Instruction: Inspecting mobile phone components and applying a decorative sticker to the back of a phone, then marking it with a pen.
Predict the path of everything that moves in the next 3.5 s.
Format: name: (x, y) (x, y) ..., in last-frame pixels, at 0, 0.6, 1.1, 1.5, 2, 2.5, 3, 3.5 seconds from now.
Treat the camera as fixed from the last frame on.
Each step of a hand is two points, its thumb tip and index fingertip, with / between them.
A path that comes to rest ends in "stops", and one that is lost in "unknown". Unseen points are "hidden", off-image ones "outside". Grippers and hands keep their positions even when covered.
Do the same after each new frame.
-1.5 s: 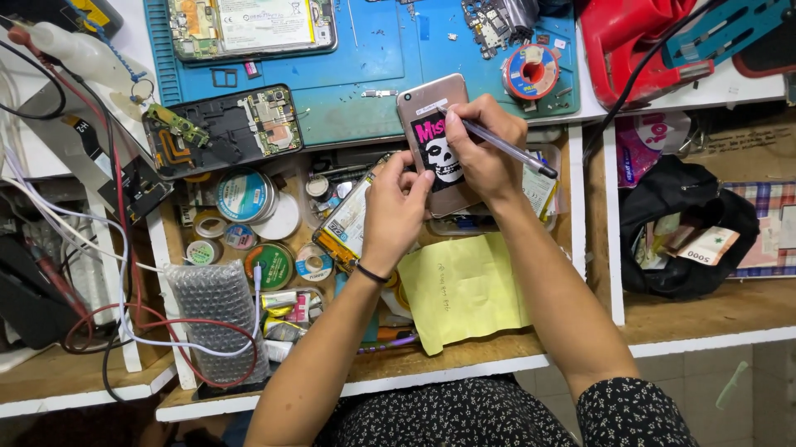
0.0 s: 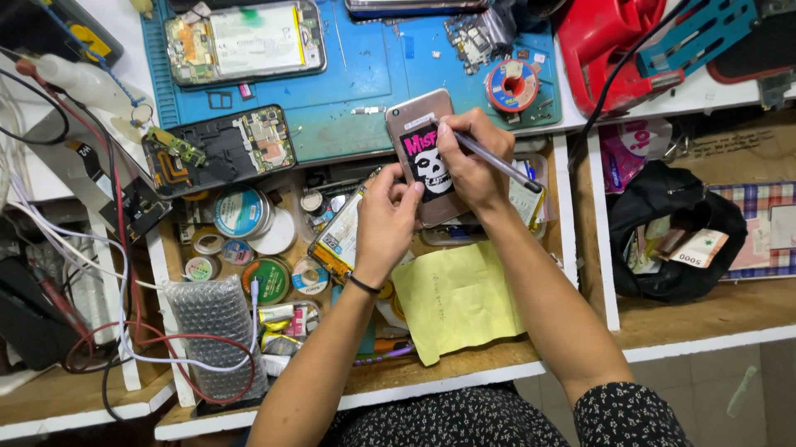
rose-gold phone with Misfits skull sticker: (432, 158) (432, 157) (432, 157) (433, 158) (432, 158) (434, 158) (420, 141) (508, 153)
clear ballpoint pen with black cap: (490, 158) (490, 156) (489, 156) (487, 157) (486, 157) (487, 156) (507, 192) (523, 245)
left hand: (418, 186)/(417, 171) (418, 187)/(416, 172) (419, 186)/(417, 171) (419, 187)/(417, 172) (419, 187)/(417, 172) (421, 188)/(418, 171) (402, 178)/(405, 148) (394, 248)/(342, 181)
right hand: (444, 124)/(446, 129) (444, 125)/(446, 130) (443, 126)/(445, 131) (443, 126)/(444, 132) (445, 124)/(445, 132) (450, 123)/(450, 134) (457, 159)/(448, 147) (506, 179)/(486, 173)

